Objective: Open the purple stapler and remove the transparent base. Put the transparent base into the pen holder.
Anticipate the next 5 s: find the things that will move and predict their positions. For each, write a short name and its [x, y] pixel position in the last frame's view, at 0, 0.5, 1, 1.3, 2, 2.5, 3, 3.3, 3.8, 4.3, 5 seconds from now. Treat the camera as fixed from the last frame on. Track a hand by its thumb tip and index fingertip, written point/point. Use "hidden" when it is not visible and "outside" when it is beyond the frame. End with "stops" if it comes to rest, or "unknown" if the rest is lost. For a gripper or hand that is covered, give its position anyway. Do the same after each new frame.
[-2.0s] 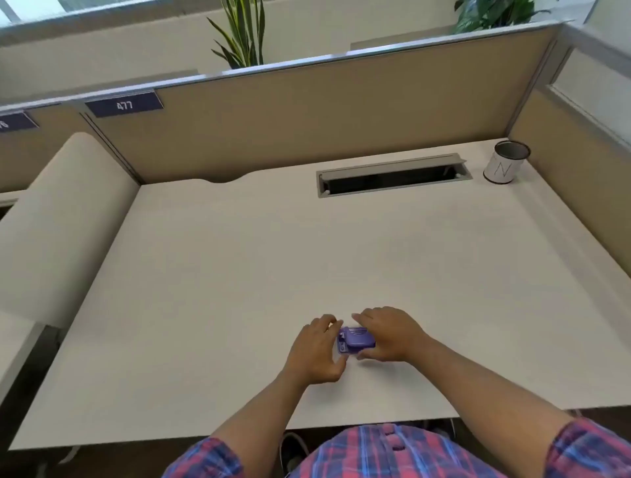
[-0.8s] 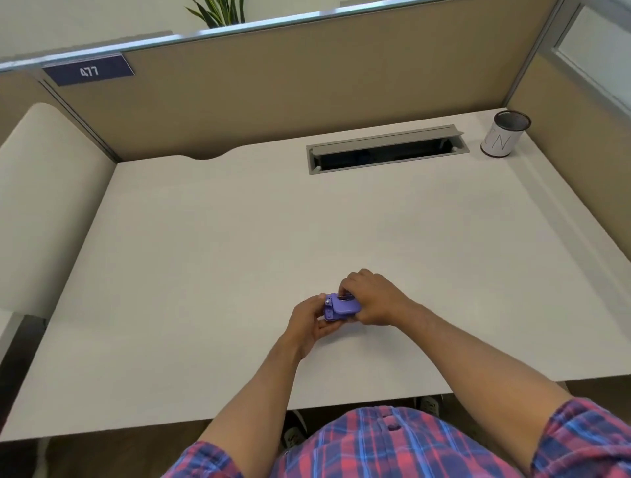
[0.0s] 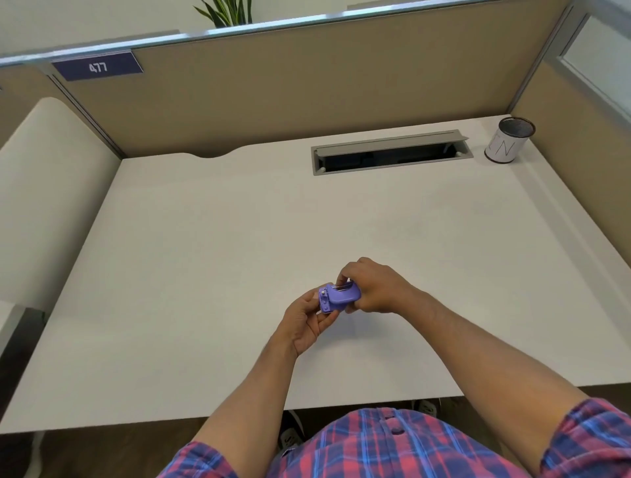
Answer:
purple stapler-like punch body: [340, 296] [343, 293] [342, 290] [347, 280] [361, 278] [393, 280] [412, 300] [411, 303] [396, 304] [405, 315] [405, 315]
transparent plastic base tray: hidden hidden [340, 305] [343, 302] [347, 301] [344, 295] [344, 294] [343, 293] [347, 292] [392, 258] [484, 184]
left hand: [323, 301]/[333, 289] [330, 303]/[333, 285] [327, 300]/[330, 284] [322, 307]/[329, 292] [325, 306]/[335, 290] [322, 305]/[332, 287] [324, 302]/[331, 286] [325, 300]/[331, 284] [328, 297]/[335, 283] [368, 260]/[379, 249] [458, 179]/[469, 174]
right hand: [346, 309]/[341, 284] [345, 308]/[346, 287] [346, 305]/[347, 287] [348, 295]/[352, 279] [364, 277]/[365, 278] [403, 280]/[414, 283] [414, 309]/[432, 308] [411, 313]/[429, 315] [408, 319]/[414, 283] [416, 248]/[406, 260] [499, 192]/[496, 195]

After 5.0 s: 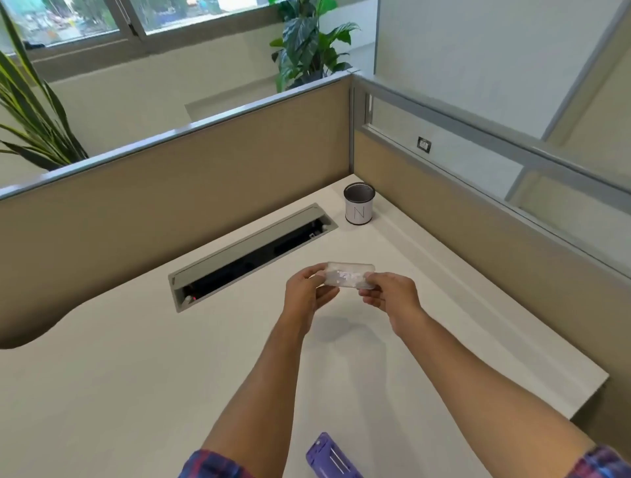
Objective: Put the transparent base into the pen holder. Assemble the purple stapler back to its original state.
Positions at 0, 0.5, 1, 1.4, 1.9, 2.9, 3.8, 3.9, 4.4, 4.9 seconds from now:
transparent plastic base tray: [349, 275] [367, 202] [368, 186] [360, 190] [359, 191] [358, 213] [277, 387] [270, 420] outside outside
left hand: [323, 278]/[331, 270] [345, 227]/[340, 212] [359, 222]/[352, 192] [360, 224]/[351, 194] [360, 223]/[350, 193] [355, 227]/[339, 204] [294, 411]/[268, 367] [288, 446]/[261, 403] outside/[229, 463] outside
right hand: [366, 279]/[365, 282] [382, 207]/[382, 207] [378, 178]/[376, 186] [367, 182]/[370, 186] [363, 182]/[367, 185] [375, 208]/[375, 214] [302, 378]/[305, 385] [295, 406]/[300, 414] outside/[323, 435] outside/[331, 458]

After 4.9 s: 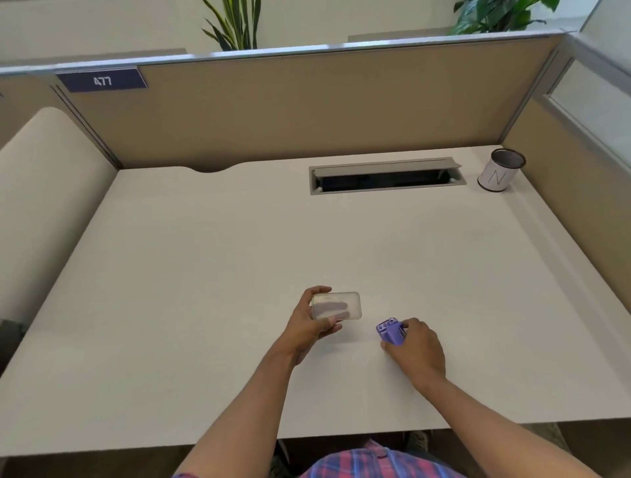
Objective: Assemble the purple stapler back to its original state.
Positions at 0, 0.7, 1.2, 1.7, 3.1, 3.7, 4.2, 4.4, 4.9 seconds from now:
purple stapler-like punch body: [392, 333] [349, 314] [348, 313] [345, 309] [346, 311] [339, 307] [356, 299] [355, 302] [353, 304]
transparent plastic base tray: [336, 306] [326, 316] [326, 315] hidden hidden hidden [332, 311] [332, 306] [333, 317]
left hand: [338, 325]/[332, 294] [341, 338]/[344, 299] [338, 335]/[343, 298] [330, 320]/[343, 294] [339, 326]/[345, 302] [346, 318]/[350, 306] [330, 303]/[336, 296] [329, 294]/[336, 291] [331, 292]/[343, 292]
right hand: [383, 341]/[400, 330] [347, 328]/[346, 305] [345, 325]/[343, 305] [342, 322]/[337, 304] [343, 326]/[342, 311] [335, 320]/[332, 299] [356, 314]/[350, 291] stops

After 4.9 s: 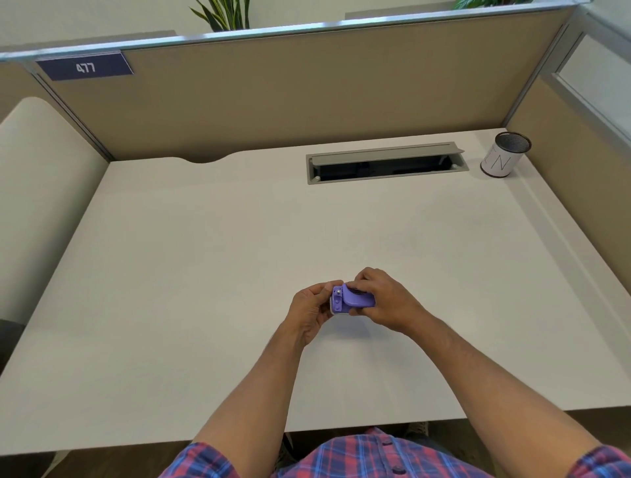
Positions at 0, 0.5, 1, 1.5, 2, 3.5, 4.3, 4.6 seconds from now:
purple stapler-like punch body: [353, 298] [353, 297] [355, 294] [355, 284] [350, 289] [350, 287] stops
transparent plastic base tray: [332, 310] hidden hidden hidden [353, 306] [348, 302] hidden hidden
left hand: [330, 286]/[343, 285] [333, 287]/[344, 284] [337, 290]/[349, 283] [334, 280]/[341, 269] [332, 286]/[336, 272] [327, 290]/[334, 271] [325, 286]/[336, 275] [332, 283]/[344, 274]
right hand: [352, 311]/[347, 287] [349, 312]/[348, 289] [348, 308]/[351, 285] [352, 302]/[357, 269] [371, 286]/[367, 288] [372, 277]/[364, 278] [348, 296]/[350, 273] [344, 294]/[348, 278]

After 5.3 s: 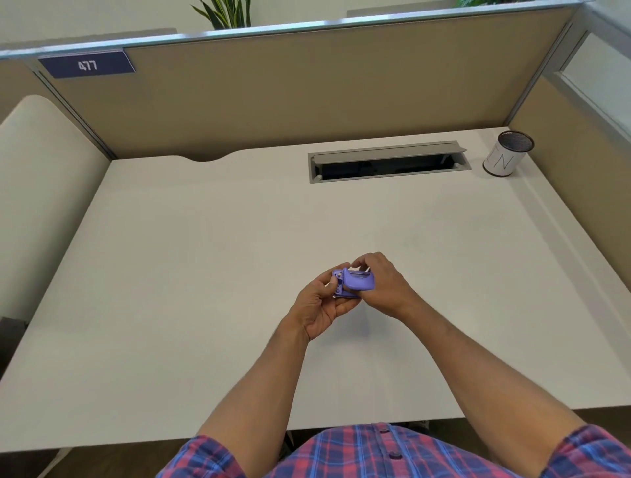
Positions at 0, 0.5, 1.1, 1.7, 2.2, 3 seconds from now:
purple stapler-like punch body: [354, 282] [350, 285] [344, 289] [341, 312] [340, 318] [340, 321]
left hand: [338, 279]/[348, 271] [329, 281]/[341, 274] [322, 287]/[325, 287] [319, 318]/[324, 325] [314, 326]/[314, 330] [316, 329]/[314, 334]
right hand: [356, 288]/[355, 269] [372, 276]/[365, 282] [364, 300]/[359, 294] [363, 321]/[365, 321] [367, 324]/[366, 330] [371, 328]/[369, 333]

